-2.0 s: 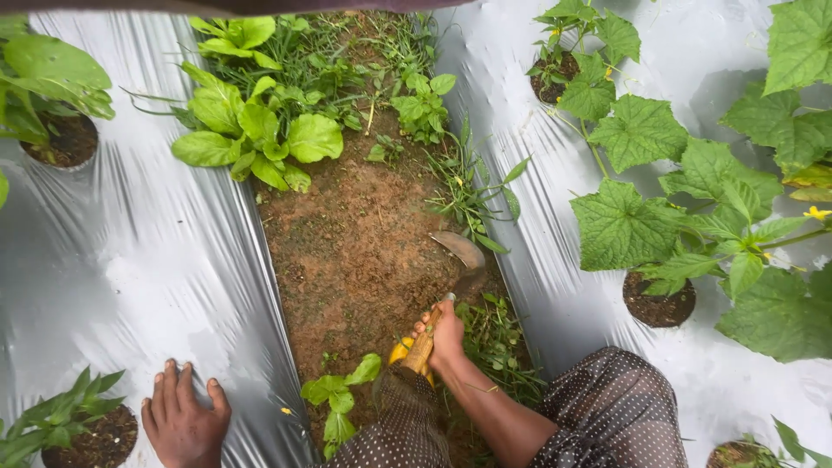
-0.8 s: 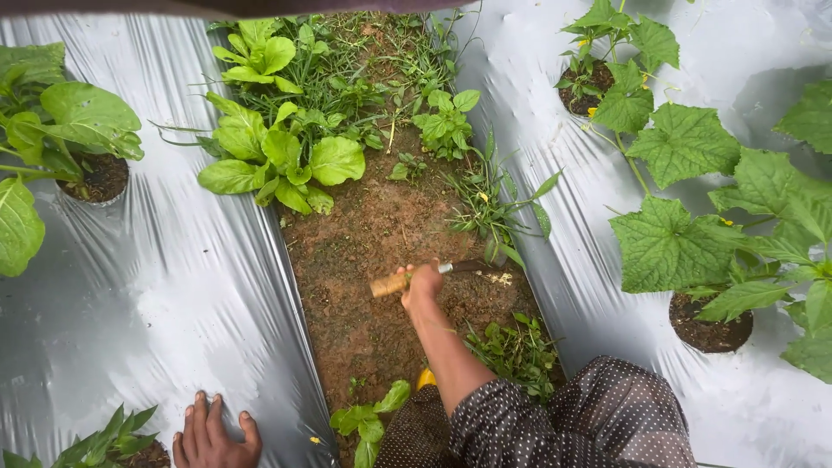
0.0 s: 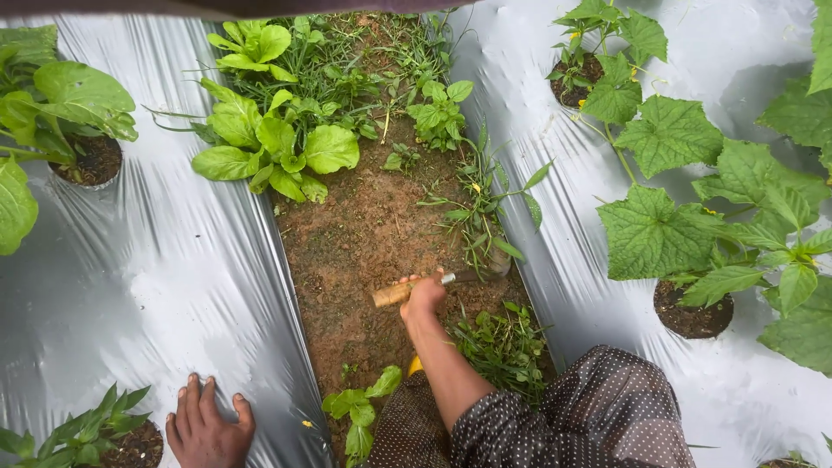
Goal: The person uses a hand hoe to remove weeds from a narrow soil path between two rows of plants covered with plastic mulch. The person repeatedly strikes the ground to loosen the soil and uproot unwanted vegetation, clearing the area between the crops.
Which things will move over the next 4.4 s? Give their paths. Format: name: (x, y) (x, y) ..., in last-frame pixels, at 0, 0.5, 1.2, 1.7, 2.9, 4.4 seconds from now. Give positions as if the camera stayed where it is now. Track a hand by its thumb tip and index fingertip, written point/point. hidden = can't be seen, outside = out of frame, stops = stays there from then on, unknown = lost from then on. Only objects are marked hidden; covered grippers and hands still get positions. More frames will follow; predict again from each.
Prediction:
curved hand hoe with wooden handle: (447, 278) (452, 285) (449, 274) (457, 291) (443, 237) (433, 240)
right hand: (439, 277)/(425, 275) (440, 287)/(430, 291) (438, 271)/(419, 282) (448, 290)/(434, 304) (427, 233)/(424, 223) (415, 232)/(405, 234)

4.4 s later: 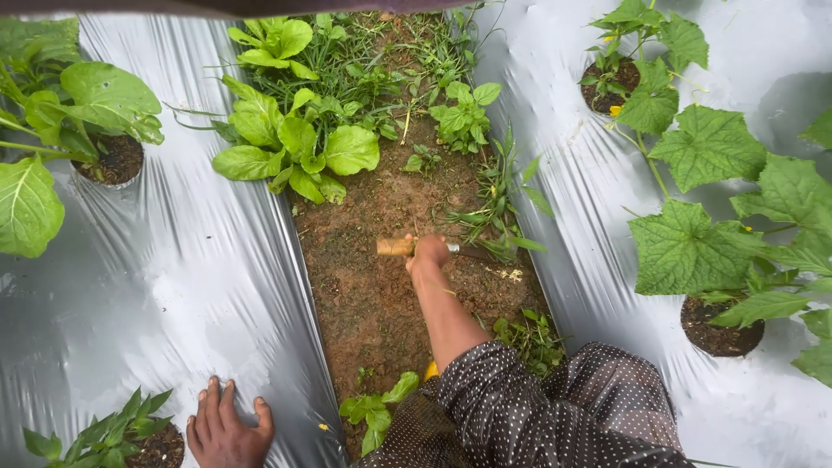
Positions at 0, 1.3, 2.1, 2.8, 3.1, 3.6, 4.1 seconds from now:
curved hand hoe with wooden handle: (452, 247) (451, 241) (474, 281) (479, 298) (485, 264) (556, 300) (578, 329)
sprawling weed with long narrow leaves: (502, 214) (490, 208) (482, 225) (437, 259) (436, 259) (489, 335) (536, 392)
right hand: (435, 238)/(424, 240) (433, 232)/(422, 233) (458, 281)/(456, 287) (470, 306)/(469, 311) (481, 269)/(483, 275) (556, 310)/(565, 317) (577, 336)/(585, 346)

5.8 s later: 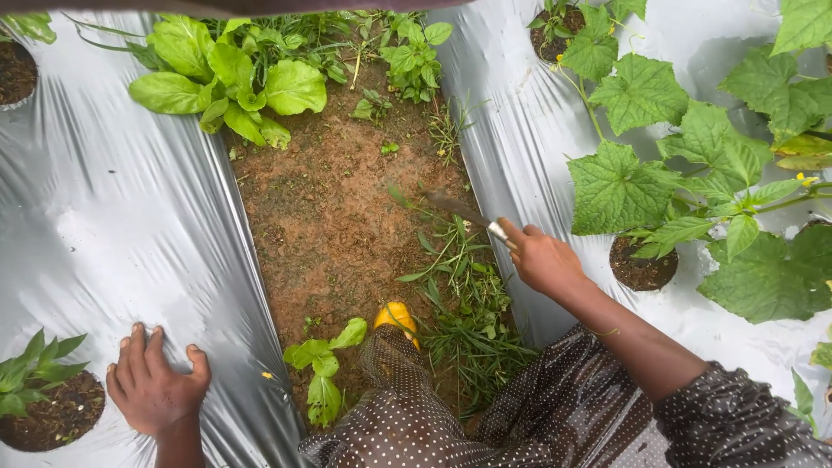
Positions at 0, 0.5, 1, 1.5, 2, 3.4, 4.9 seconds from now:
curved hand hoe with wooden handle: (497, 230) (517, 322) (452, 222) (502, 319) (527, 254) (476, 197) (481, 190)
sprawling weed with long narrow leaves: (452, 252) (460, 329) (458, 305) (465, 316) (459, 305) hidden hidden
small thin grass tuft: (446, 130) (446, 130) (446, 130) (446, 130) (446, 130) (453, 169) (445, 167)
right hand: (518, 253)/(501, 224) (562, 338)/(520, 311) (480, 244)/(458, 220) (531, 331)/(501, 306) (528, 276)/(535, 280) (469, 202)/(476, 212) (473, 197)/(478, 214)

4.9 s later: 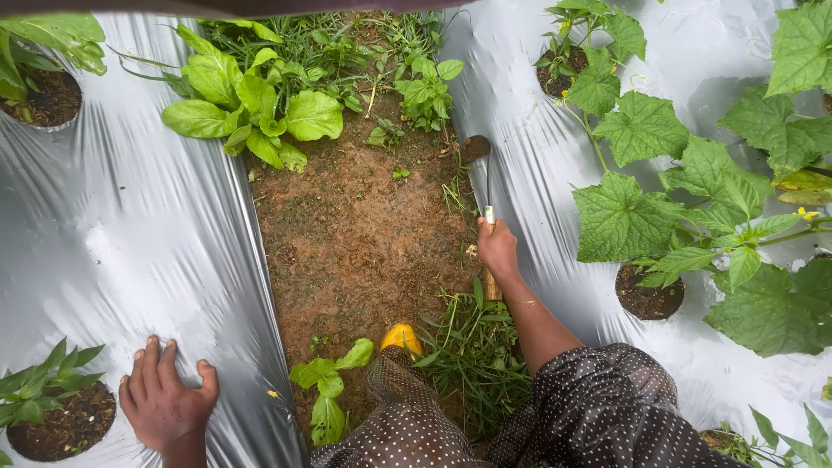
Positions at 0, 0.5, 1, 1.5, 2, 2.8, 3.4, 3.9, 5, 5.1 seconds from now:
curved hand hoe with wooden handle: (489, 216) (489, 228) (474, 234) (431, 214) (458, 235) (511, 324) (540, 372) (527, 338) (474, 189) (485, 206)
pile of pulled weeds: (476, 355) (476, 355) (476, 355) (476, 355) (476, 355) (478, 368) (488, 385) (490, 372) (482, 362) (482, 362)
small thin grass tuft: (455, 192) (450, 195) (443, 229) hidden hidden hidden hidden hidden hidden hidden
right hand: (482, 222)/(486, 238) (481, 233)/(484, 247) (486, 245)/(488, 243) (439, 226)/(445, 228) (461, 246)/(472, 243) (520, 339)/(531, 332) (556, 385)/(559, 377) (535, 350)/(545, 348) (470, 199)/(474, 204) (481, 218)/(483, 227)

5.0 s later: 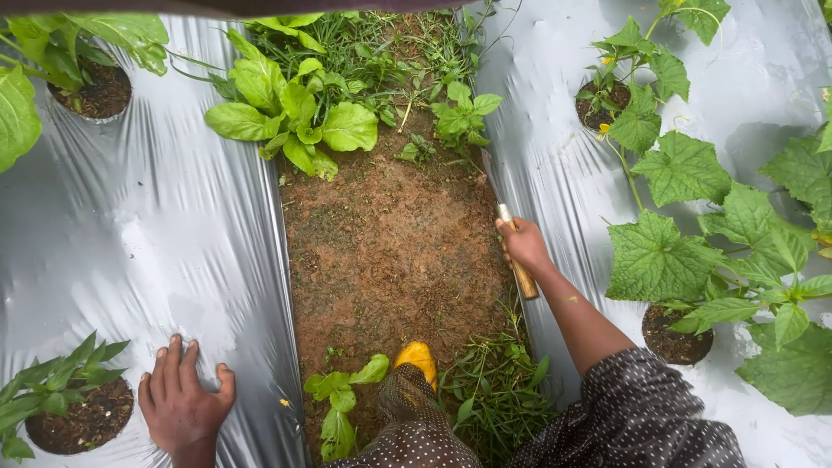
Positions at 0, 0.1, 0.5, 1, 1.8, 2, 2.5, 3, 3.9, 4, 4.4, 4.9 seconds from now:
curved hand hoe with wooden handle: (503, 213) (512, 232) (513, 248) (503, 267) (508, 250) (497, 239) (546, 395) (577, 378) (537, 312) (540, 314) (552, 346) (568, 349)
pile of pulled weeds: (497, 390) (497, 390) (497, 390) (497, 390) (497, 390) (497, 390) (501, 407) (515, 389) stops
left hand: (214, 365)/(191, 346) (213, 366)/(191, 346) (213, 366)/(192, 344) (216, 364)/(193, 344) (214, 363)/(193, 341) (214, 363)/(193, 342) (213, 363)/(192, 341) (212, 365)/(191, 343) (216, 363)/(189, 342) (220, 359)/(188, 341) (375, 284)/(351, 245) (497, 299)/(512, 265)
right hand: (498, 223)/(501, 228) (508, 244)/(508, 252) (519, 262)/(516, 245) (508, 278)/(508, 287) (513, 266)/(513, 269) (502, 255)/(502, 262) (556, 406)/(562, 413) (579, 411)/(586, 412) (530, 328)/(530, 338) (533, 333)/(526, 334) (544, 358)/(552, 373) (563, 368)/(559, 375)

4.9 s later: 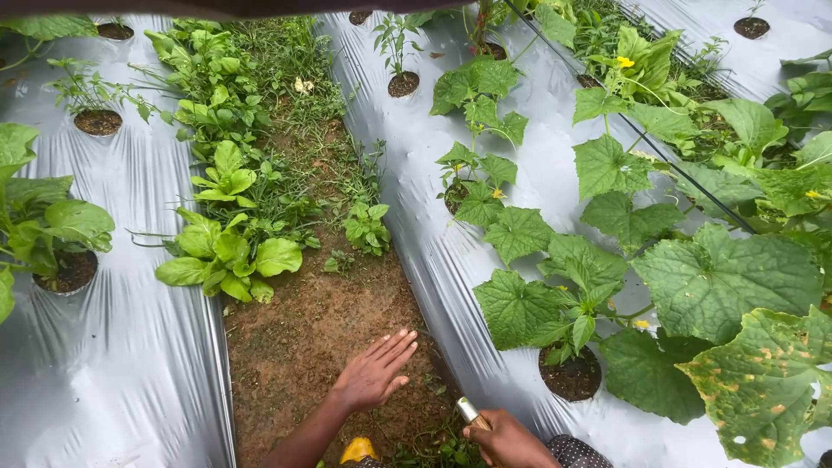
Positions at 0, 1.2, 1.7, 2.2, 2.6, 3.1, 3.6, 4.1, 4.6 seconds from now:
curved hand hoe with wooden handle: (467, 409) (465, 403) (467, 401) (465, 402) (472, 397) (485, 389) (478, 388) (458, 385) (439, 374)
left hand: (407, 378)/(414, 343) (399, 390)/(402, 353) (402, 393)/(404, 360) (400, 397)/(403, 366) (399, 407)/(401, 375) (376, 403)/(380, 388) (189, 435)/(171, 415) (152, 451)/(121, 433) (156, 450)/(125, 434)
right hand: (464, 430)/(465, 439) (463, 428)/(467, 434) (466, 427)/(464, 429) (465, 425)/(464, 431) (471, 420)/(474, 429) (482, 409)/(486, 405) (475, 404)/(479, 413) (455, 405)/(459, 400) (433, 389)/(448, 384)

